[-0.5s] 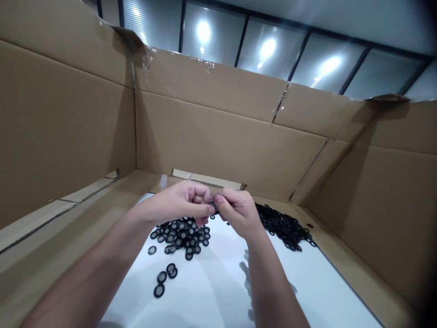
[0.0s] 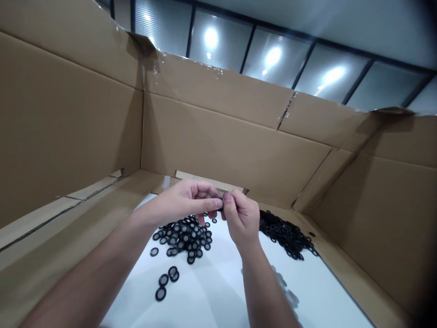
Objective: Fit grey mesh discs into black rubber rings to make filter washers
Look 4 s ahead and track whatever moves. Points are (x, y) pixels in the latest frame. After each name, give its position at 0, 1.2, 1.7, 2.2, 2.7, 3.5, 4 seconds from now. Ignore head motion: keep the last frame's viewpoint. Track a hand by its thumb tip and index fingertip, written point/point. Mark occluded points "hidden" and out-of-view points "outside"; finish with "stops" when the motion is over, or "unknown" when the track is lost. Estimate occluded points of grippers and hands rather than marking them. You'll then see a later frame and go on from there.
left hand: (224, 203)/(222, 209) (221, 207)/(210, 212) (218, 208)/(213, 211) (223, 209)/(211, 213) (223, 211)/(211, 214) (223, 207)/(217, 212) (221, 202)/(220, 204)
right hand: (225, 195)/(227, 215) (221, 195)/(226, 216) (220, 197)/(225, 216) (221, 197)/(228, 218) (220, 198)/(227, 220) (225, 195)/(228, 218) (222, 208)/(212, 193)

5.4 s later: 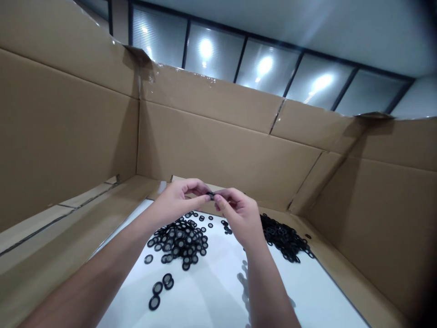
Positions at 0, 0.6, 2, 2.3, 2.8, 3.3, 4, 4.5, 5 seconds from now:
black rubber ring with grey mesh: (212, 196) (207, 205) (214, 198) (212, 197) (208, 198) (212, 200) (208, 203) (204, 205) (206, 206)
left hand: (214, 196)/(213, 196) (209, 205)/(208, 206) (215, 197)/(213, 189) (214, 196)/(213, 189) (213, 199)/(211, 191) (211, 195)/(210, 189) (208, 203)/(213, 191) stops
right hand: (216, 196)/(214, 199) (210, 204)/(215, 218) (219, 191)/(216, 207) (217, 192)/(213, 207) (212, 200)/(212, 215) (217, 199)/(219, 217) (215, 199)/(215, 214) (208, 215)/(200, 196) (206, 216)/(201, 196)

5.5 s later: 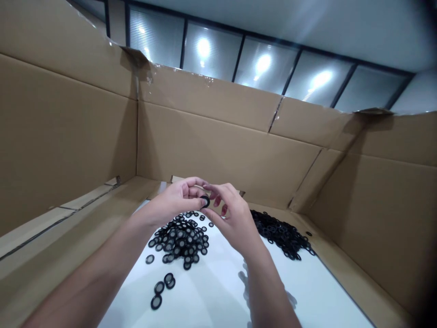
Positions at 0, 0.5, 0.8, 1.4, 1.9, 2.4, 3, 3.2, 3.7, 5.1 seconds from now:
black rubber ring with grey mesh: (205, 201) (206, 199) (211, 206) (208, 204) (213, 209) (208, 205) (210, 205) (210, 206) (210, 206) hidden
left hand: (208, 201)/(213, 189) (210, 200)/(211, 187) (215, 208)/(218, 194) (212, 205)/(214, 192) (216, 211)/(219, 200) (211, 205)/(213, 194) (213, 207)/(219, 196) (213, 207)/(219, 195) (214, 208)/(219, 197) (188, 186)/(190, 186)
right hand: (206, 208)/(204, 188) (210, 204)/(217, 179) (207, 207)/(207, 184) (209, 207)/(213, 183) (205, 212)/(206, 188) (209, 209)/(214, 184) (204, 209)/(207, 201) (204, 211)/(207, 196) (206, 214)/(206, 198) (211, 208)/(212, 195)

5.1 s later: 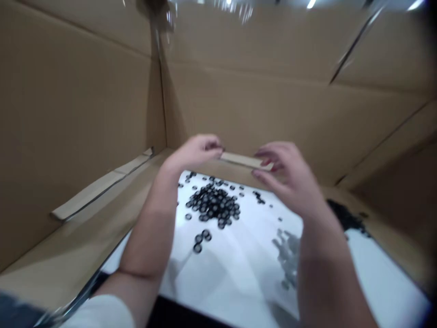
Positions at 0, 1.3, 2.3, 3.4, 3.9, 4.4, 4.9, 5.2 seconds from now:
black rubber ring: hidden hidden hidden hidden (298, 201) (280, 220) (272, 229) (271, 216)
left hand: (223, 148)/(225, 149) (183, 212)/(189, 208) (191, 159)/(194, 158) (262, 153)/(267, 151) (292, 196)/(289, 190) (288, 218)/(285, 216) (276, 228)/(277, 224) (276, 217)/(277, 215)
right hand: (255, 171)/(254, 156) outside (300, 202)/(298, 206) (315, 208)/(312, 205) (307, 201)/(301, 199) (289, 220)/(285, 219) (275, 227)/(271, 228) (264, 249)/(258, 250)

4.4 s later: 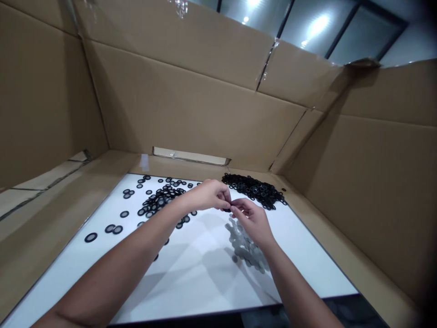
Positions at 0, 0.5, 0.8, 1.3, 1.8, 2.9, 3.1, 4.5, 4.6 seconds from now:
black rubber ring: (227, 209) (221, 218) (219, 207) hidden hidden (212, 154) (212, 156) (209, 167) (207, 172)
grey mesh disc: (235, 259) (235, 259) (235, 259) (236, 268) (246, 290) (212, 153) (212, 156) (209, 166) (209, 166)
left hand: (231, 206)/(230, 204) (224, 216)/(225, 213) (222, 207)/(224, 205) (226, 202)/(229, 199) (234, 198)/(237, 191) (211, 151)/(218, 148) (213, 153)/(217, 149) (213, 168)/(217, 158) (209, 172)/(214, 157)
right hand: (233, 207)/(231, 207) (224, 215)/(222, 217) (219, 237)/(215, 239) (240, 292)/(234, 271) (255, 289)/(246, 289) (215, 155)/(214, 149) (218, 151)/(219, 159) (215, 159)/(220, 176) (209, 162)/(217, 179)

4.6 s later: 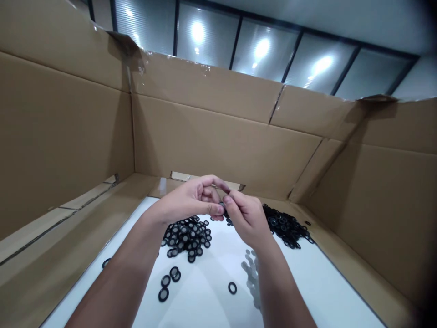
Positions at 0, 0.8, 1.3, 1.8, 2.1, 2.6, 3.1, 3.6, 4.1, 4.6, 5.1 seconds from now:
black rubber ring: (224, 209) (228, 209) (222, 204) (227, 198) (226, 206) (225, 201) (231, 199) (218, 204) (228, 200) (223, 203) (223, 204)
left hand: (226, 209)/(231, 193) (232, 210)/(234, 191) (229, 207)/(233, 188) (232, 199)/(232, 181) (230, 206)/(230, 189) (232, 200)/(231, 185) (237, 197)/(233, 179) (224, 205)/(226, 185) (234, 198)/(234, 179) (227, 203)/(227, 183) (230, 204)/(232, 186)
right hand: (226, 198)/(233, 215) (231, 197)/(233, 217) (226, 196)/(230, 214) (233, 191)/(236, 210) (231, 198)/(235, 215) (231, 197)/(231, 214) (237, 192)/(236, 214) (224, 198)/(230, 218) (233, 193)/(231, 213) (229, 198)/(232, 218) (228, 199)/(236, 216)

